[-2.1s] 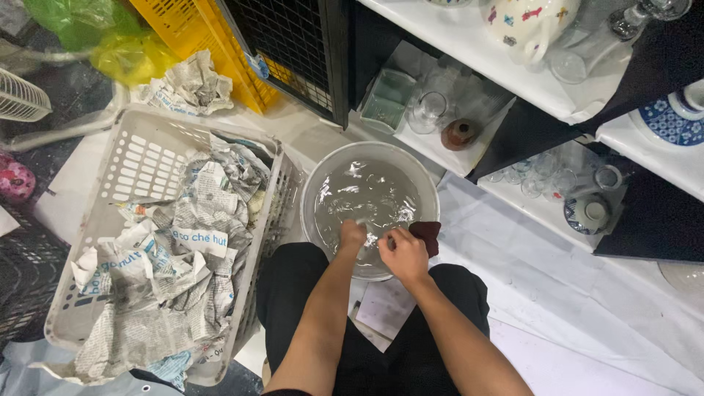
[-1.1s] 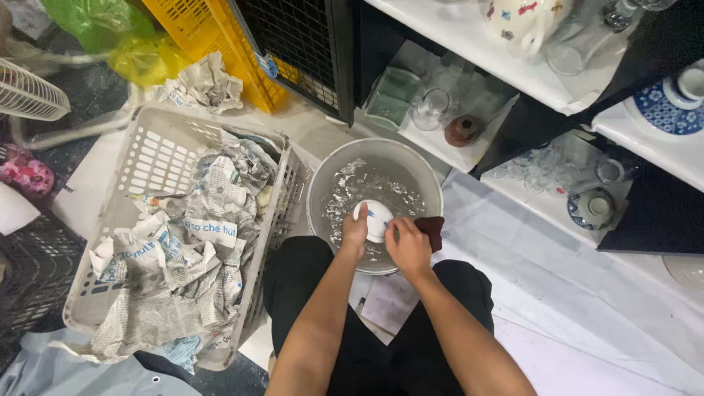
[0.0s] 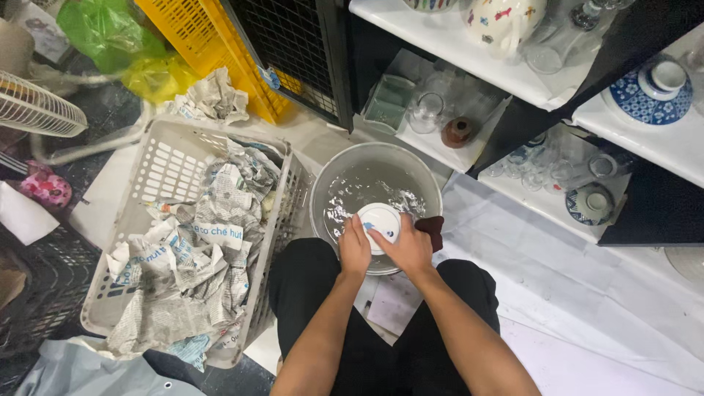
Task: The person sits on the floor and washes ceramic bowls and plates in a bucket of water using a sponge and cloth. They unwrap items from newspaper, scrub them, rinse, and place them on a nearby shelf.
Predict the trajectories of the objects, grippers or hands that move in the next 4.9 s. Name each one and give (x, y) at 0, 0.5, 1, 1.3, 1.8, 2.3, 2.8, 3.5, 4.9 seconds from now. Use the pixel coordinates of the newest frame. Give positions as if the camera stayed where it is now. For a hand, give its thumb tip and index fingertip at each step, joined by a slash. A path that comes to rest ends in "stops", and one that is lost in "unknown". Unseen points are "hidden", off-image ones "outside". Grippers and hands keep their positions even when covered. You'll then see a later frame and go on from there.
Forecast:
left hand: (355, 217)/(358, 222) (358, 216)/(359, 225) (371, 217)/(358, 224) (362, 217)/(357, 221) (361, 221)/(358, 226) (378, 234)/(357, 235) (363, 222)/(356, 219) (361, 223)/(359, 223) (377, 246)/(366, 211)
right hand: (376, 231)/(399, 218) (380, 233)/(400, 213) (386, 230)/(399, 210) (378, 230)/(399, 217) (381, 225)/(398, 214) (394, 219)/(398, 220) (382, 224)/(396, 223) (383, 235)/(386, 221) (376, 218)/(375, 213)

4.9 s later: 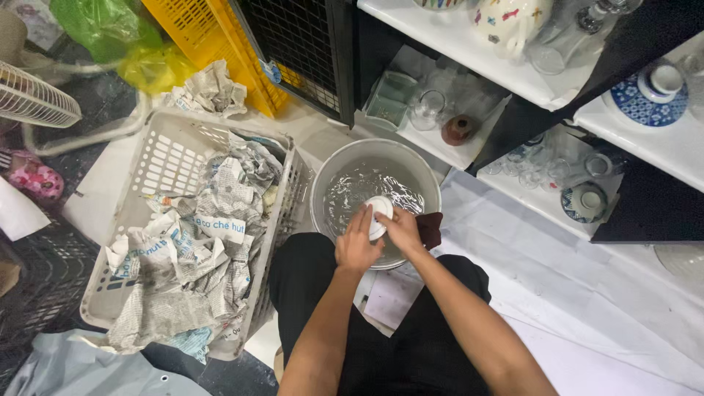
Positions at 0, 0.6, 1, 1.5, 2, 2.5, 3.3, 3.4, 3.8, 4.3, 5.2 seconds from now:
small white saucer with blue mark: (378, 215) (379, 217) (374, 227) (380, 224) (384, 213) (377, 215) (381, 216) (381, 218) (376, 218) (385, 219) (392, 203)
left hand: (380, 242)/(369, 207) (374, 227)/(363, 226) (365, 219)/(352, 219) (375, 226)/(363, 211) (377, 226)/(376, 212) (372, 211)/(363, 207) (374, 218)/(368, 205) (383, 231)/(369, 208) (363, 207)/(362, 209) (382, 227)/(377, 216) (354, 211)/(365, 191)
right hand: (378, 214)/(376, 208) (382, 225)/(393, 198) (387, 216)/(392, 203) (393, 213)/(400, 211) (393, 221)/(394, 208) (381, 230)/(385, 215) (385, 223)/(390, 209) (392, 216)/(390, 207) (377, 227)/(388, 210) (394, 229)/(392, 214) (430, 217)/(419, 211)

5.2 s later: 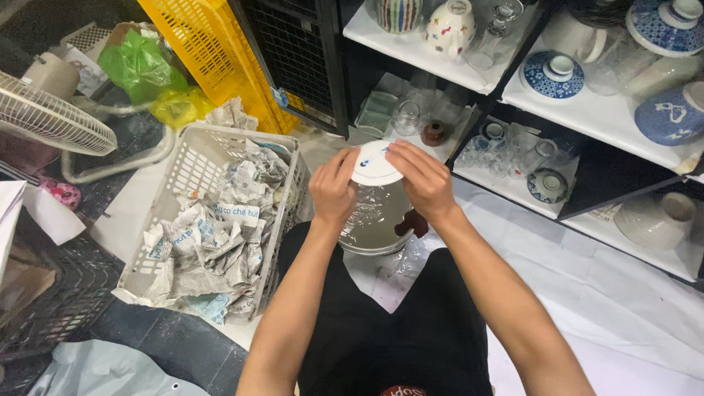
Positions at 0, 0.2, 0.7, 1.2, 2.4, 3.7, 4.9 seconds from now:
small white saucer with blue mark: (376, 163) (377, 178) (382, 197) (397, 190) outside outside outside
left hand: (348, 170)/(355, 150) (355, 186)/(361, 167) (364, 210)/(356, 197) (380, 192)/(376, 186) outside outside (557, 197)/(562, 192)
right hand: (402, 164)/(392, 155) (404, 182)/(390, 168) (402, 201)/(397, 189) (409, 190)/(405, 194) outside outside (614, 192)/(627, 198)

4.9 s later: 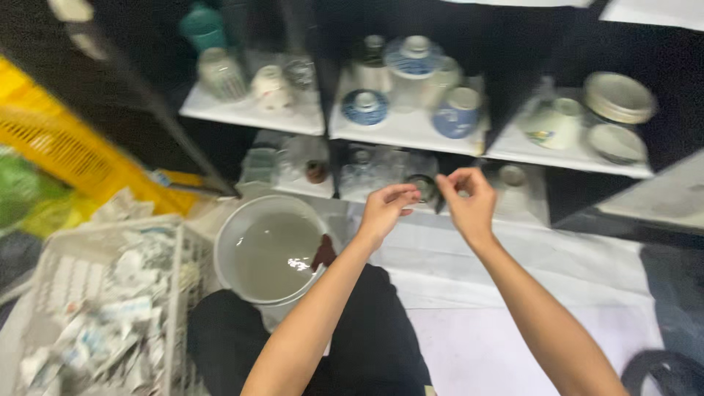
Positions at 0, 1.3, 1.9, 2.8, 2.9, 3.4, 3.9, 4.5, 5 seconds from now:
newspaper-wrapped bundle: (140, 267) (140, 267) (140, 267) (151, 269) (154, 267) (132, 273) (93, 276) (96, 303) (156, 297)
left hand: (409, 194)/(414, 188) (148, 272)/(143, 259) (83, 303)/(77, 290) (150, 288)/(148, 287) (153, 284)/(146, 290) (132, 285)/(123, 288) (69, 295)/(65, 298) (101, 313)/(97, 302) (143, 308)/(140, 293)
right hand: (442, 178)/(452, 181) (168, 270)/(168, 246) (117, 299)/(105, 281) (156, 306)/(147, 289) (155, 303)/(146, 289) (160, 307)/(150, 286) (128, 287)/(123, 260) (91, 313)/(100, 295) (159, 262)/(167, 258)

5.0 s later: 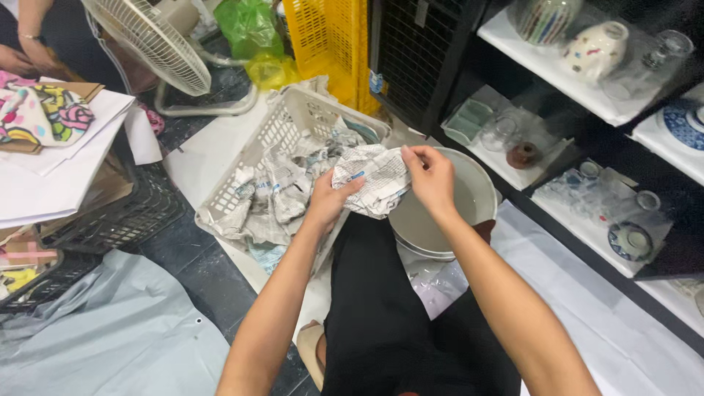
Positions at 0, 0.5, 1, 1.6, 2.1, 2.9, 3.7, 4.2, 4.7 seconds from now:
newspaper-wrapped bundle: (371, 179) (380, 189) (386, 195) (394, 191) (391, 197) (396, 209) (428, 196) (430, 197) (422, 210)
left hand: (362, 182)/(360, 167) (373, 190)/(372, 177) (389, 195)/(384, 179) (387, 207)/(387, 176) (385, 200)/(380, 169) (379, 191)/(383, 183) (431, 219)/(425, 190) (434, 226)/(431, 196) (439, 224)/(430, 208)
right hand: (405, 152)/(405, 153) (411, 160)/(401, 164) (402, 177)/(395, 179) (416, 172)/(408, 175) (411, 182)/(410, 165) (414, 201)/(412, 186) (450, 182)/(447, 180) (461, 176)/(459, 190) (444, 186)/(453, 202)

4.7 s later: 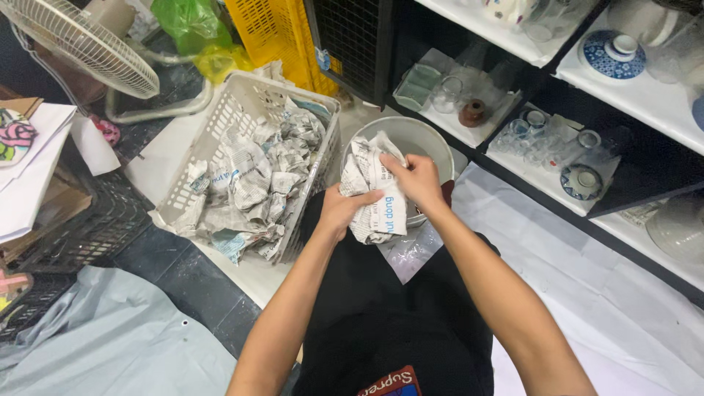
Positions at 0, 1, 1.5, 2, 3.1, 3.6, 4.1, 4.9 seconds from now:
newspaper-wrapped bundle: (373, 187) (366, 178) (376, 175) (379, 175) (395, 173) (390, 172) (378, 173) (370, 175)
left hand: (380, 197)/(374, 183) (356, 179)/(361, 178) (361, 185)/(362, 182) (362, 186)/(361, 181) (388, 207)/(378, 193) (329, 193)/(339, 183) (367, 194)/(371, 185) (361, 191)/(364, 180)
right hand: (384, 159)/(397, 174) (389, 190)/(394, 175) (418, 183)/(405, 179) (396, 192)/(396, 182) (414, 183)/(408, 175) (418, 183)/(420, 173) (414, 185)/(416, 173) (394, 171)/(402, 151)

